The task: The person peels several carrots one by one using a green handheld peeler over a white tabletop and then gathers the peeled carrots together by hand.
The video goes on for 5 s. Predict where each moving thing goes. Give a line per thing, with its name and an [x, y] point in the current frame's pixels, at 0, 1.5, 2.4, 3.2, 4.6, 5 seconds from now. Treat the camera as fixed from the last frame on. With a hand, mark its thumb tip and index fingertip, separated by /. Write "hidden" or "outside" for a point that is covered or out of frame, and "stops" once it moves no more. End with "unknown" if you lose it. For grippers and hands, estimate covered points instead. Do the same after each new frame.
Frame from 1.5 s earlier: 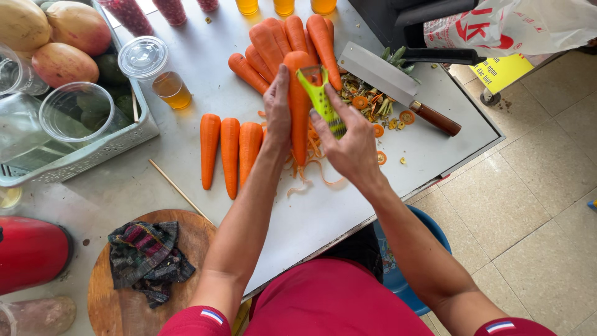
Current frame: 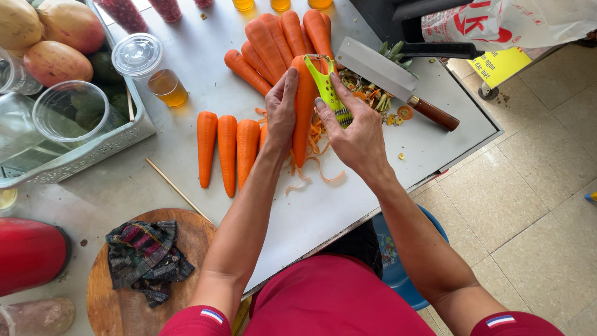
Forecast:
green handheld peeler: [327, 90] [319, 118] [309, 156] [310, 143] [319, 108] [323, 89]
long orange carrot: [302, 107] [284, 91] [259, 74] [285, 78] [293, 100] [301, 108]
left hand: [291, 73]/[309, 70] [263, 55]/[283, 38] [231, 38]/[270, 24] [270, 49]/[289, 49] [274, 58]/[285, 42] [288, 69]/[306, 64]
right hand: [318, 107]/[333, 75] [313, 134]/[325, 100] [305, 172]/[315, 138] [302, 157]/[313, 119] [311, 123]/[325, 89] [314, 108]/[329, 75]

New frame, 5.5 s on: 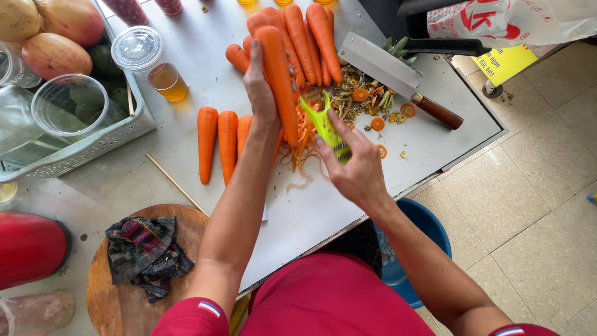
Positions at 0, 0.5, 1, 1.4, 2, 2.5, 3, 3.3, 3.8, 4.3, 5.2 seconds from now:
green handheld peeler: [326, 128] [324, 88] [316, 153] [329, 87] [323, 149] [331, 87] [322, 152] [330, 87] [324, 160] [316, 142] [315, 119]
long orange carrot: [278, 84] [302, 109] [264, 73] [307, 110] [273, 73] [308, 108] [272, 64] [305, 103] [242, 86] [228, 119] [208, 168]
thick orange carrot: [256, 24] [256, 24] [256, 24] [256, 24] [256, 24] [256, 24] [256, 24] [256, 24] [256, 24] [256, 24] [259, 99]
left hand: [252, 44]/[282, 28] [286, 68]/[299, 57] [237, 32]/[288, 30] [294, 68]/[312, 63] [235, 31]/[284, 43] [296, 71]/[313, 67] [250, 32]/[284, 37] [290, 59]/[305, 46] [217, 42]/[236, 49] [232, 99]/[209, 83] [269, 76]/[280, 73]
right hand: [318, 144]/[329, 111] [316, 105]/[332, 72] [310, 167]/[321, 135] [319, 103]/[337, 70] [317, 164]/[328, 131] [321, 103]/[338, 70] [317, 166]/[328, 134] [322, 105]/[340, 68] [317, 174]/[327, 143] [309, 156]/[320, 128] [308, 133]/[318, 103]

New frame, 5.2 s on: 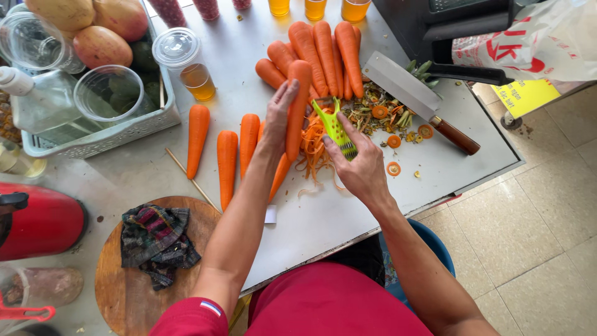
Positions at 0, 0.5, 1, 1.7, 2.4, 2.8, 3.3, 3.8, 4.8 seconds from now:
green handheld peeler: [335, 129] [355, 106] [349, 133] [331, 175] [343, 117] [330, 169] [353, 101] [334, 163] [337, 157]
thick orange carrot: [298, 105] [329, 122] [313, 98] [304, 80] [324, 107] [293, 82] [328, 117] [292, 75] [301, 82]
left hand: [294, 83]/[303, 82] [323, 90]/[336, 83] [302, 63]/[320, 51] [305, 50]/[322, 40] [314, 73]/[316, 64] [295, 45]/[313, 36] [316, 84]/[324, 72] [296, 40]/[317, 34] [301, 50]/[323, 44]
right hand: [327, 142]/[340, 113] [344, 121]/[362, 92] [342, 151]/[357, 121] [325, 185]/[337, 154] [336, 136]/[351, 103] [325, 184]/[334, 153] [342, 114]/[362, 83] [327, 176]/[340, 146] [332, 172]/[345, 140]

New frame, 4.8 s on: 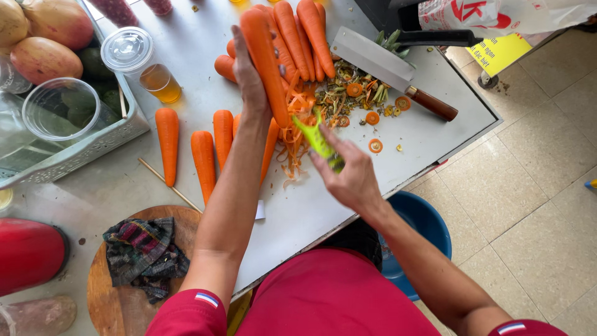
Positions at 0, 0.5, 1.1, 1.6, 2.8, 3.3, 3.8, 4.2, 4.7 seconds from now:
green handheld peeler: [317, 141] [326, 81] [314, 138] [323, 69] [330, 71] [319, 153] [344, 53] [318, 110] [308, 71]
thick orange carrot: [266, 67] [302, 102] [264, 56] [299, 93] [305, 95] [272, 55] [312, 83] [279, 55] [287, 93]
left hand: [265, 33]/[288, 24] [289, 68]/[298, 56] [266, 31]/[293, 21] [285, 65]/[289, 49] [292, 65]/[295, 50] [275, 22]/[291, 14] [299, 49]/[303, 40] [259, 30]/[273, 32] [269, 56]/[287, 51]
right hand: [313, 157]/[323, 123] [319, 97]/[335, 64] [308, 156]/[315, 122] [314, 83]/[331, 48] [320, 86]/[337, 52] [315, 167]/[320, 133] [337, 66]/[347, 34] [316, 127]/[320, 91] [302, 87]/[313, 56]

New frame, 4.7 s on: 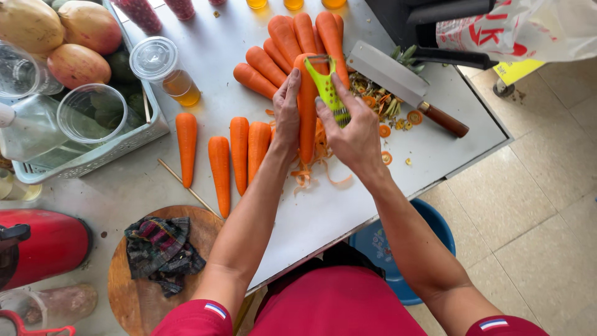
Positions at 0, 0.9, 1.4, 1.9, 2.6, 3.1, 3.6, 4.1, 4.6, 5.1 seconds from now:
green handheld peeler: [327, 91] [352, 115] [348, 73] [337, 117] [349, 70] [335, 137] [355, 71] [338, 141] [356, 75] [362, 75]
thick orange carrot: [306, 107] [318, 81] [322, 98] [296, 71] [321, 89] [297, 57] [328, 92] [300, 59] [327, 92] [330, 90]
left hand: [292, 71]/[310, 67] [298, 48]/[306, 37] [309, 60]/[318, 52] [267, 35]/[300, 40] [309, 50]/[328, 49] [279, 27]/[296, 27] [314, 49]/[336, 49] [275, 23]/[300, 31] [313, 50]/[333, 44] [323, 48]/[341, 47]
right hand: [320, 107]/[335, 76] [345, 128]/[356, 95] [338, 89]/[352, 56] [331, 135]/[340, 101] [340, 88]/[354, 54] [329, 152]/[337, 118] [345, 87]/[360, 52] [333, 159]/[341, 125] [347, 91]/[361, 57] [353, 93]/[369, 60]

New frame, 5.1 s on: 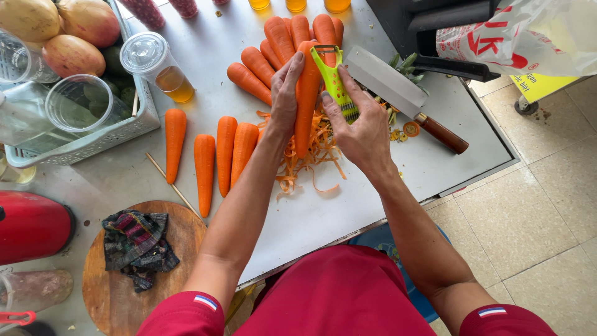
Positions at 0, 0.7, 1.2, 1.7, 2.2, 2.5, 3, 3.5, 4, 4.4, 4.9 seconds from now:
green handheld peeler: [334, 82] [325, 139] [314, 135] [310, 124] [318, 83] [304, 137] [327, 87] [315, 145] [330, 83] [312, 137] [332, 83]
thick orange carrot: [306, 97] [195, 124] [185, 145] stops
tapered orange carrot: [249, 82] [249, 82] [239, 95] [243, 81] [292, 104] [270, 69] [303, 102] [274, 66] [308, 102] [283, 63] [308, 97]
left hand: [298, 55]/[319, 54] [195, 89]/[182, 80] [241, 80]/[218, 76] [238, 59]/[254, 48] [282, 68]/[299, 63] [257, 48]/[277, 45] [287, 65]/[301, 52] [253, 37]/[272, 31] [292, 65]/[304, 53] [262, 39]/[284, 41] [290, 60]/[306, 52]
right hand: [324, 101]/[341, 67] [317, 151]/[328, 124] [307, 148]/[316, 122] [302, 136]/[311, 106] [308, 100]/[324, 68] [302, 156]/[312, 121] [318, 104]/[334, 70] [308, 162]/[317, 127] [321, 101]/[337, 66] [308, 156]/[317, 122] [323, 101]/[339, 67]

